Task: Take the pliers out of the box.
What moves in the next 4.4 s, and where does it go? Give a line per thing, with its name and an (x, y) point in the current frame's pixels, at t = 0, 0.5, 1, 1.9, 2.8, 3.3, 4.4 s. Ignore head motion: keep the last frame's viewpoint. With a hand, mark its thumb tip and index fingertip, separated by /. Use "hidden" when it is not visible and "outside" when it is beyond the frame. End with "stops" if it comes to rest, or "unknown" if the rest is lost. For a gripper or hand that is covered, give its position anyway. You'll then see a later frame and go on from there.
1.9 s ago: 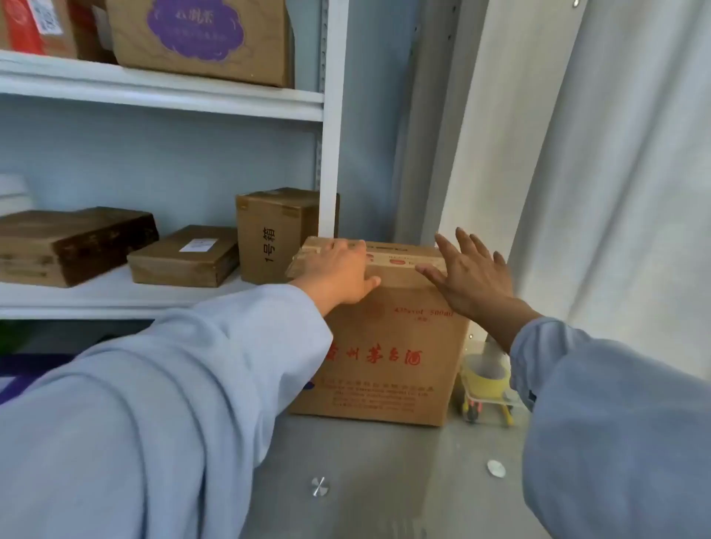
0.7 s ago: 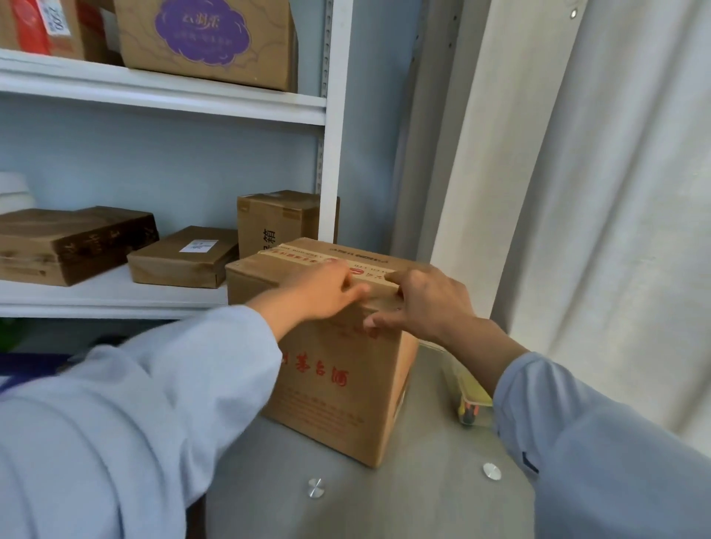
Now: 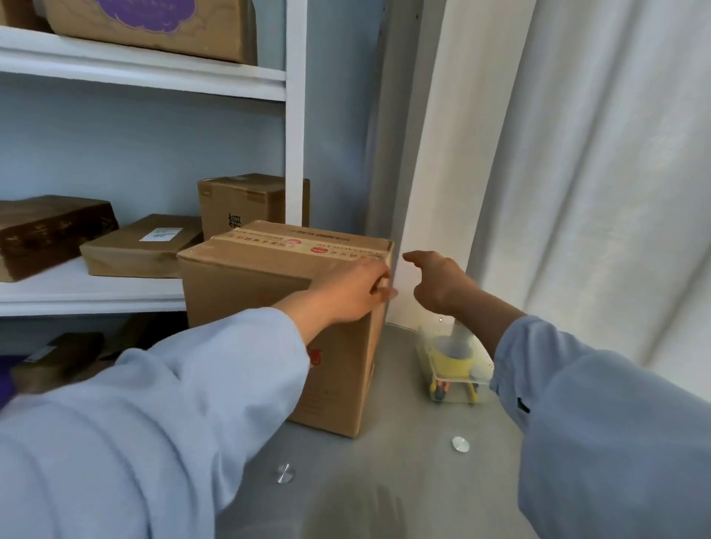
clear plastic tool container: (451, 376) (451, 376) (434, 384) (437, 412) (431, 418) (437, 410) (437, 414)
clear plastic lid: (451, 342) (451, 342) (440, 341) (445, 379) (425, 346) (480, 388) hidden
yellow tape roll: (450, 357) (450, 357) (450, 357) (450, 357) (450, 357) (450, 357) (464, 364)
left hand: (397, 288)/(391, 281) (426, 328)/(445, 312) (407, 374)/(411, 372) (392, 386)/(407, 389) (401, 371)/(409, 377) (414, 403)/(414, 373) (414, 367)/(425, 339)
right hand: (423, 283)/(405, 254) (431, 355)/(440, 341) (421, 396)/(427, 364) (426, 391)/(424, 384) (419, 357)/(416, 354) (473, 347)/(459, 333) (459, 377)/(448, 364)

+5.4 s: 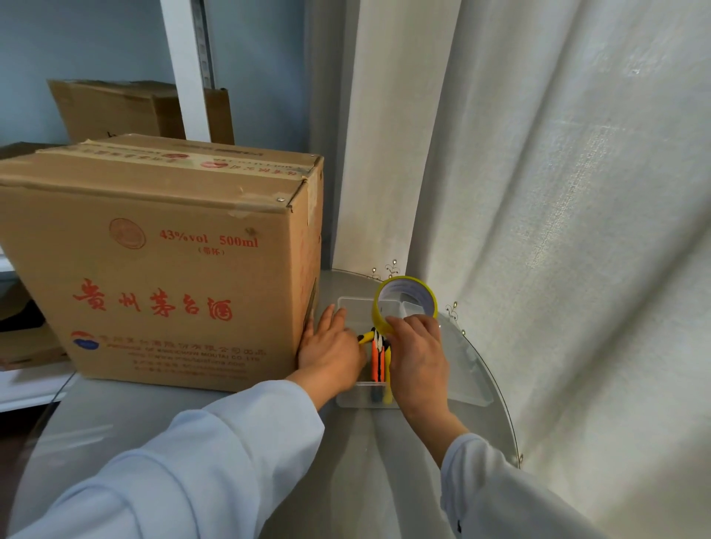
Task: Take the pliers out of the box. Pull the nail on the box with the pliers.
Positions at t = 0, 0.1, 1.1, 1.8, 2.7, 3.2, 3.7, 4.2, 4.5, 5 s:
large cardboard box with red Chinese print: (161, 264) (161, 264) (161, 264) (161, 264) (161, 264) (178, 282) (191, 282) (167, 326) (158, 334) (182, 308)
yellow tape roll: (404, 306) (407, 305) (372, 339) (381, 338) stops
yellow and black needle-nose pliers: (378, 338) (378, 327) (348, 241) (351, 246) hidden hidden outside hidden hidden hidden
left hand: (365, 338)/(350, 335) (362, 326)/(347, 315) (341, 255)/(336, 269) (347, 261)/(340, 273) (264, 202)/(252, 189) (185, 240)/(159, 149) (175, 223)/(172, 168) (69, 261)/(132, 208) (53, 278)/(139, 221) (169, 244)/(206, 189)
right hand: (387, 345)/(383, 329) (391, 331)/(386, 320) (380, 352)/(366, 334) (367, 368)/(364, 334) (294, 206)/(282, 210) (238, 167)/(277, 154) (238, 234)/(288, 180) (219, 276)/(277, 200) (216, 290)/(275, 207) (251, 269)/(294, 195)

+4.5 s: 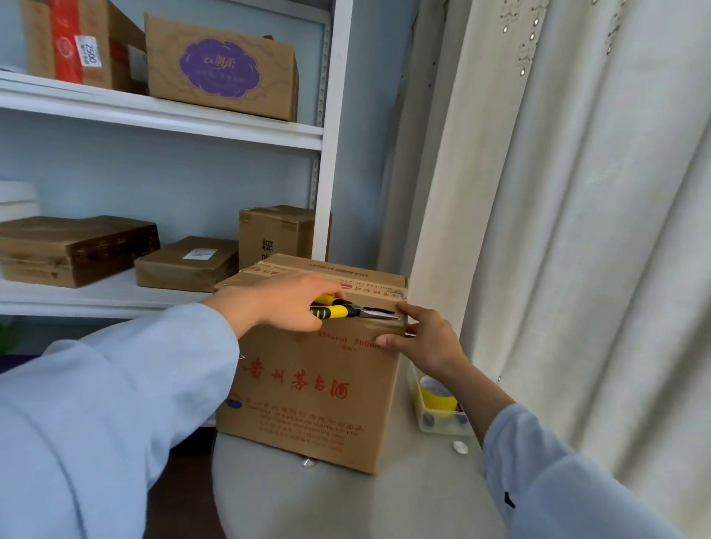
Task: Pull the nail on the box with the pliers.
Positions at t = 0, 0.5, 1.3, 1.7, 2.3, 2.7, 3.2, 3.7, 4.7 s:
large cardboard box with red Chinese print: (309, 365) (319, 350) (318, 347) (318, 346) (318, 349) (318, 348) (316, 346) (316, 347) (317, 337)
yellow and black needle-nose pliers: (347, 309) (361, 302) (363, 299) (365, 295) (368, 308) stops
silver nail: (398, 317) (398, 317) (406, 301) (406, 301) (403, 301) (406, 303) (408, 301) (405, 301) (401, 294)
left hand: (319, 322)/(347, 301) (352, 313)/(365, 288) (359, 312)/(371, 281) (363, 303)/(375, 275) (376, 314)/(366, 291) (374, 313)/(371, 279) (377, 314)/(370, 291) (377, 316)/(368, 283) (374, 307)/(369, 276)
right hand: (374, 336)/(397, 299) (383, 329)/(401, 292) (380, 325)/(400, 290) (381, 324)/(400, 290) (382, 325)/(401, 291) (381, 324)/(401, 290) (381, 324)/(401, 290) (382, 324)/(401, 290) (380, 316)/(398, 280)

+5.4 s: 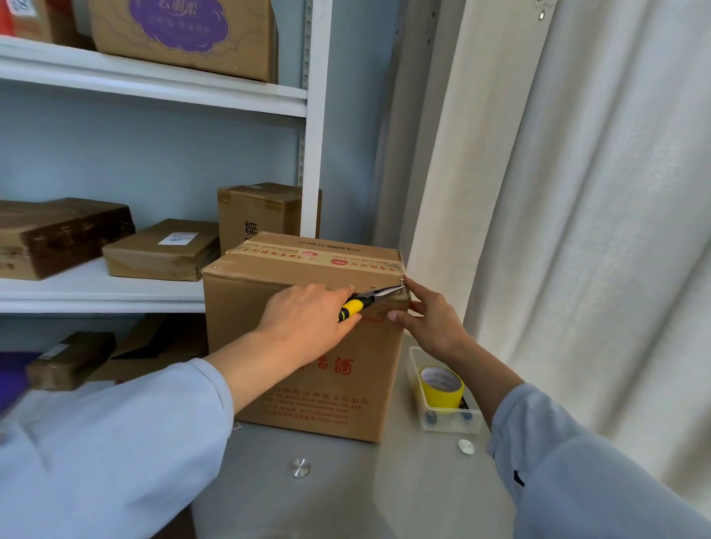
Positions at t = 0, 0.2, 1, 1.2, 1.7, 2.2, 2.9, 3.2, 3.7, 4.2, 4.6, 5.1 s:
yellow and black needle-nose pliers: (363, 299) (364, 300) (365, 298) (363, 299) (362, 292) (360, 293) (385, 384) (387, 417) (386, 417) (369, 358) (326, 304) (332, 307)
silver nail: (402, 284) (406, 287) (408, 289) (405, 287) (407, 279) (406, 280) (440, 399) (431, 448) (393, 465) stops
left hand: (368, 302)/(362, 268) (371, 304)/(359, 272) (365, 300)/(363, 263) (364, 303)/(362, 273) (363, 297)/(360, 262) (365, 297)/(358, 276) (388, 399)/(364, 373) (391, 432)/(365, 402) (391, 431)/(367, 401) (374, 376)/(348, 339) (330, 320)/(303, 290) (337, 318)/(312, 294)
right hand: (388, 309)/(397, 274) (389, 310)/(396, 274) (387, 311)/(400, 275) (388, 310)/(400, 274) (386, 311)/(400, 276) (401, 283)/(407, 274) (438, 377)/(439, 386) (435, 454)/(437, 452) (441, 448)/(442, 441) (436, 357)/(427, 343) (412, 325)/(419, 292) (383, 348)/(394, 339)

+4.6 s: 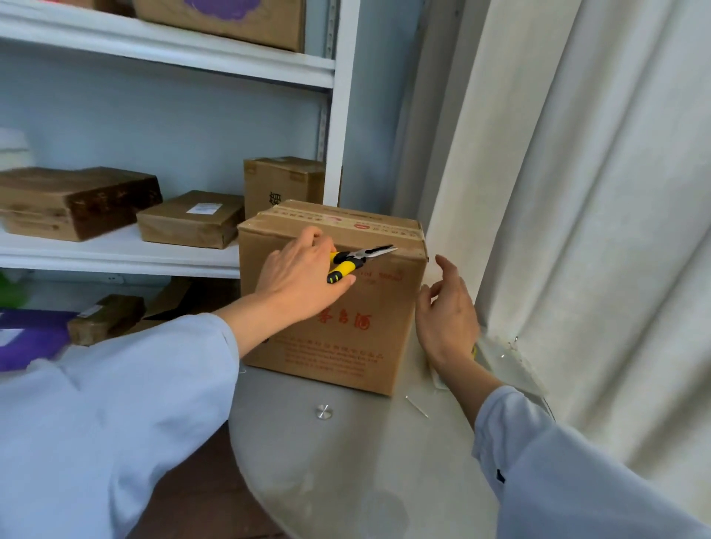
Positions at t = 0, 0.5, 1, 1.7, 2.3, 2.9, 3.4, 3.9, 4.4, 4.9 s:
large cardboard box with red Chinese print: (331, 298) (337, 297) (347, 297) (331, 301) (331, 301) stops
yellow and black needle-nose pliers: (354, 259) (360, 263) (365, 264) (329, 239) (366, 259) (354, 244) (366, 257) (361, 249) (353, 242) (359, 251)
silver nail: hidden hidden hidden (335, 256) (335, 256) (335, 256) (400, 252) stops
left hand: (359, 272)/(333, 247) (365, 272)/(341, 251) (368, 266)/(344, 245) (327, 250)/(317, 228) (357, 267)/(358, 246) (338, 255)/(355, 237) (342, 260)/(354, 242) (336, 253)/(344, 218) (341, 256)/(349, 239) (336, 254)/(351, 246)
right hand: (432, 282)/(440, 253) (404, 304)/(414, 297) (391, 330)/(405, 302) (321, 276)/(358, 242) (378, 274)/(419, 247) (369, 268)/(394, 235) stops

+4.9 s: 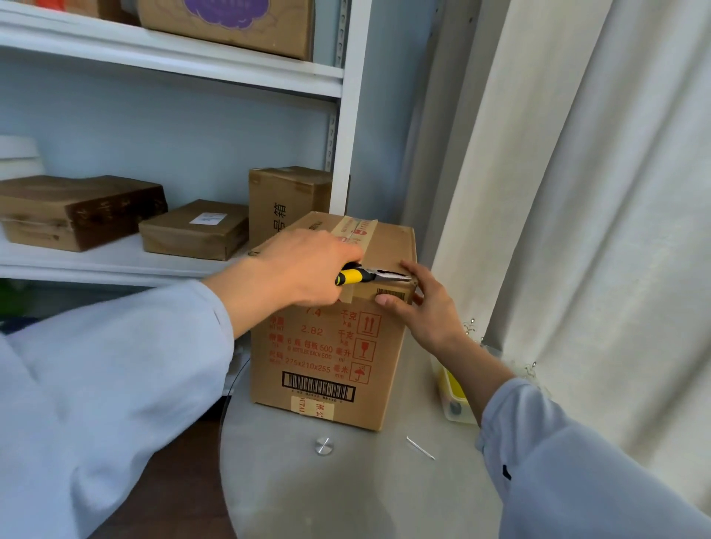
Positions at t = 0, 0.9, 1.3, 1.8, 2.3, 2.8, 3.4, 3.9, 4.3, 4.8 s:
yellow and black needle-nose pliers: (364, 275) (370, 277) (361, 274) (373, 286) (371, 276) (376, 288) (366, 278) stops
left hand: (339, 278)/(356, 269) (346, 279)/(351, 253) (354, 285)/(358, 264) (359, 298)/(356, 273) (358, 285)/(358, 266) (367, 303)/(357, 280) (352, 286)/(354, 273) (357, 288)/(351, 264) (358, 297)/(355, 275) (347, 288)/(353, 263)

